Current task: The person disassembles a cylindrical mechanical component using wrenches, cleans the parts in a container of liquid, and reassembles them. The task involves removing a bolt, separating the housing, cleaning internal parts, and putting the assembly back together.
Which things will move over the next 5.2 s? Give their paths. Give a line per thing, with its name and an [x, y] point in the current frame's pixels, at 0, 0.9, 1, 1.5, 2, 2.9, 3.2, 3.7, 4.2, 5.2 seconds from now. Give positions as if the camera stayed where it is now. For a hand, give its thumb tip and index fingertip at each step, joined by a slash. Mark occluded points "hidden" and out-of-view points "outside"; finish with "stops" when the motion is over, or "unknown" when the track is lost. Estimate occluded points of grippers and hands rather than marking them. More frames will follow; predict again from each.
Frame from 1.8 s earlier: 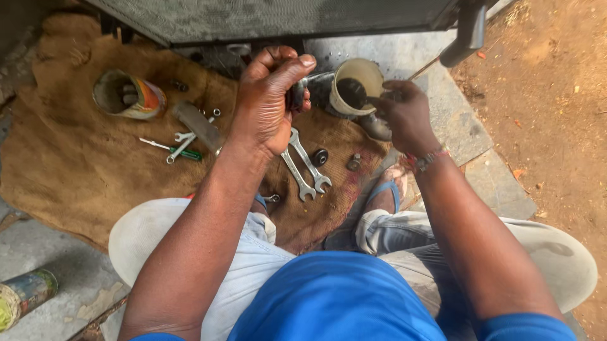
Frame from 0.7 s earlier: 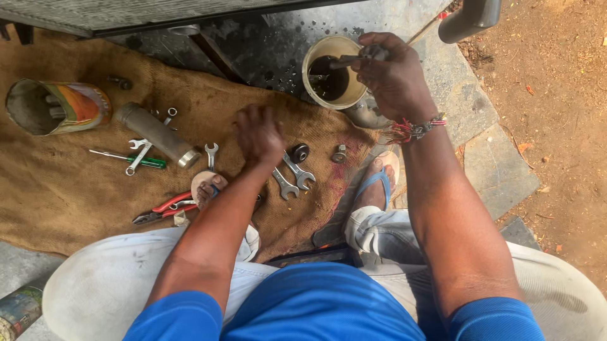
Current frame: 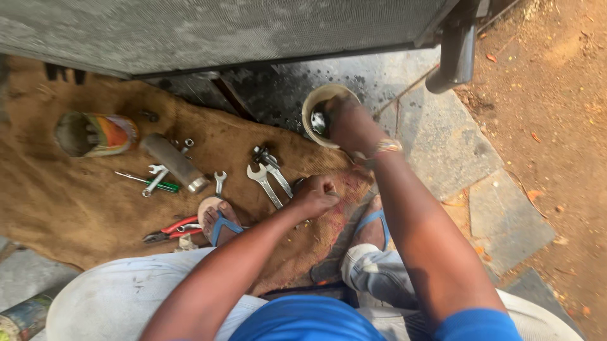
small grey cleaning rag: [324, 114] [355, 105] [343, 104] [331, 103] [331, 99] [333, 96] [326, 106] [359, 93] [378, 101] [393, 114]
short hex-head bolt: [329, 189] [336, 115] [337, 104] [345, 110] [350, 113] [354, 120] [348, 109] [343, 102] [340, 106] [334, 116]
left hand: [335, 199]/[329, 197] [323, 87]/[328, 79] [333, 91]/[341, 86] [338, 88]/[351, 99] [347, 97]/[356, 101] [352, 104]/[364, 107] [348, 106]/[356, 108] [350, 107]/[355, 107] [352, 94]/[356, 106] [336, 118]/[339, 104]
right hand: [332, 121]/[329, 108] [341, 121]/[338, 106] [333, 119]/[331, 107] [341, 97]/[324, 96] [332, 97]/[319, 93] [332, 74]/[329, 88] [327, 66]/[326, 85] [346, 96]/[342, 94] [365, 97]/[364, 91] [382, 113]/[381, 105]

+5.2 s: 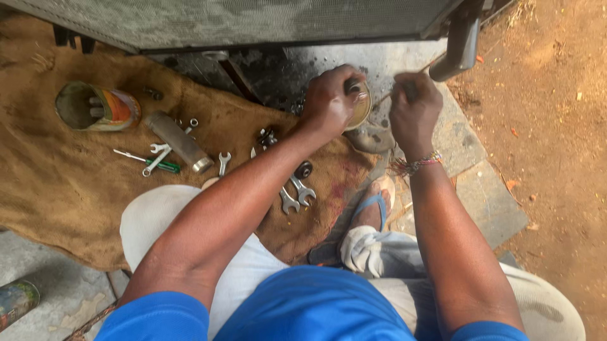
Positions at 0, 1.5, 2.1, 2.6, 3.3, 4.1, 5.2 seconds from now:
bent metal elbow pipe with hose clamp: [370, 139] [359, 115] [301, 97] [289, 85] [323, 85] [334, 83] [340, 63]
small grey cleaning rag: [408, 91] hidden hidden hidden [370, 59] [352, 37] [382, 72]
short hex-head bolt: [355, 90] hidden [293, 160] hidden hidden hidden hidden
left hand: [358, 92]/[362, 78] [326, 135]/[309, 123] [294, 95]/[283, 65] [284, 85]/[278, 64] [327, 90]/[316, 59] [338, 82]/[327, 49] [348, 53]/[335, 38]
right hand: [397, 90]/[397, 82] [395, 112]/[396, 116] [361, 139]/[358, 133] [332, 99]/[331, 89] [364, 74]/[362, 56] [356, 32]/[342, 29] [375, 74]/[381, 57]

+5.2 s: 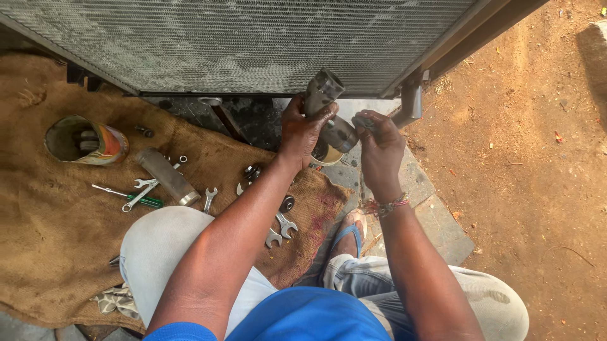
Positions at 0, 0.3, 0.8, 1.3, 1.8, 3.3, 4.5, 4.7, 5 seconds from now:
bent metal elbow pipe with hose clamp: [330, 116] [318, 105] [332, 138] [335, 162] [330, 164] [344, 138] [355, 136] [358, 139] [355, 124]
small grey cleaning rag: [363, 123] [318, 144] [342, 93] [364, 131] [368, 140] [385, 136] hidden hidden [366, 141]
left hand: [337, 108]/[323, 97] [293, 91]/[316, 103] [322, 93]/[335, 99] [354, 119]/[350, 132] [354, 126]/[342, 140] [335, 102]/[346, 108] [369, 154]/[371, 111] [374, 166]/[375, 112] [376, 130]/[354, 100]
right hand: [358, 124]/[362, 112] [323, 154]/[318, 140] [343, 105]/[338, 104] [362, 142]/[369, 122] [373, 130]/[365, 122] [387, 140]/[378, 136] [364, 138]/[341, 144] [367, 143]/[348, 144] [345, 155]/[354, 140]

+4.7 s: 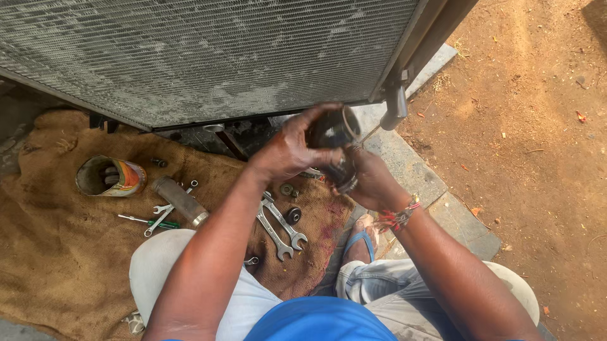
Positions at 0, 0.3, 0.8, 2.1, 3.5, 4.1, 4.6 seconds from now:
bent metal elbow pipe with hose clamp: [335, 142] [328, 129] [325, 147] [325, 155] [278, 135] [284, 139] [246, 114]
small grey cleaning rag: hidden [348, 145] [342, 142] [367, 129] [307, 180] stops
left hand: [343, 163]/[344, 115] [344, 131]/[327, 109] [294, 119]/[328, 122] [328, 140]/[342, 124] [265, 94]/[278, 109] [281, 113]/[285, 122] [224, 92]/[241, 86]
right hand: [345, 145]/[332, 150] [329, 160]/[338, 146] [342, 140]/[335, 139] [364, 141]/[370, 132] [314, 194]/[305, 184] [308, 197]/[302, 194] [307, 183]/[306, 179]

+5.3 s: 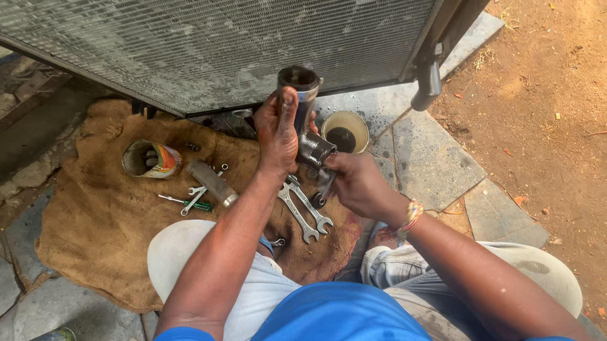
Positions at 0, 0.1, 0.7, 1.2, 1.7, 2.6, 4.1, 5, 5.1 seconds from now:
bent metal elbow pipe with hose clamp: [303, 118] [299, 121] [305, 118] [276, 111] [309, 123] [284, 114] [319, 133] [349, 162] [357, 165]
small grey cleaning rag: [326, 178] [334, 170] [351, 149] [387, 124] [328, 177] [375, 143] [341, 151] [375, 166] [378, 171]
left hand: [292, 95]/[303, 95] [286, 103]/[299, 98] [294, 120]/[297, 101] [223, 92]/[274, 81] [292, 101]/[311, 105] [234, 87]/[292, 88] [340, 145]/[321, 108] [356, 190]/[352, 139] [355, 192]/[356, 145]
right hand: [328, 174]/[318, 179] [326, 169]/[321, 170] [340, 155]/[337, 155] [384, 125]/[376, 123] [334, 181]/[330, 176] [371, 149]/[363, 129] [370, 162]/[348, 130] [361, 150]/[383, 147] [358, 144]/[375, 140]

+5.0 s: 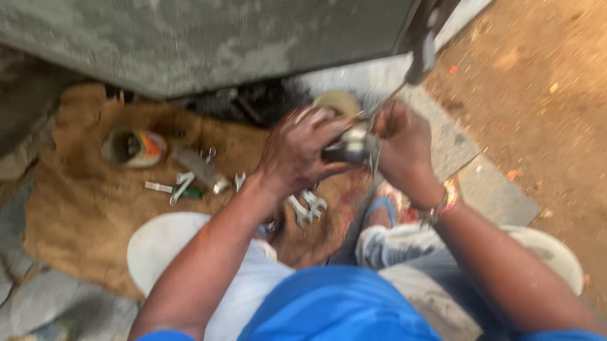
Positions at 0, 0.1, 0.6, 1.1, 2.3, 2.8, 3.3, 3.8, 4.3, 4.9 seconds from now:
bent metal elbow pipe with hose clamp: [345, 148] [354, 151] [321, 146] [335, 138] [276, 123] [303, 137] [309, 140] [281, 113] [285, 113] [295, 113]
small grey cleaning rag: [373, 152] [377, 157] [360, 149] [359, 145] [358, 146] [336, 149] [334, 154] [340, 158] [341, 144] [347, 145]
left hand: [353, 178]/[349, 123] [352, 179]/[353, 129] [350, 163]/[336, 130] [310, 146]/[329, 105] [263, 101]/[275, 104] [282, 111]/[297, 114] [286, 117]/[302, 120] [300, 122]/[276, 106] [298, 116]/[282, 101] [306, 118]/[292, 111]
right hand: [358, 134]/[381, 131] [355, 128]/[373, 123] [369, 160]/[356, 139] [367, 123]/[352, 125] [365, 131]/[364, 130] [309, 167]/[315, 117] [309, 165]/[327, 129] [326, 143]/[325, 132] [315, 162]/[323, 129] [329, 157]/[333, 120]

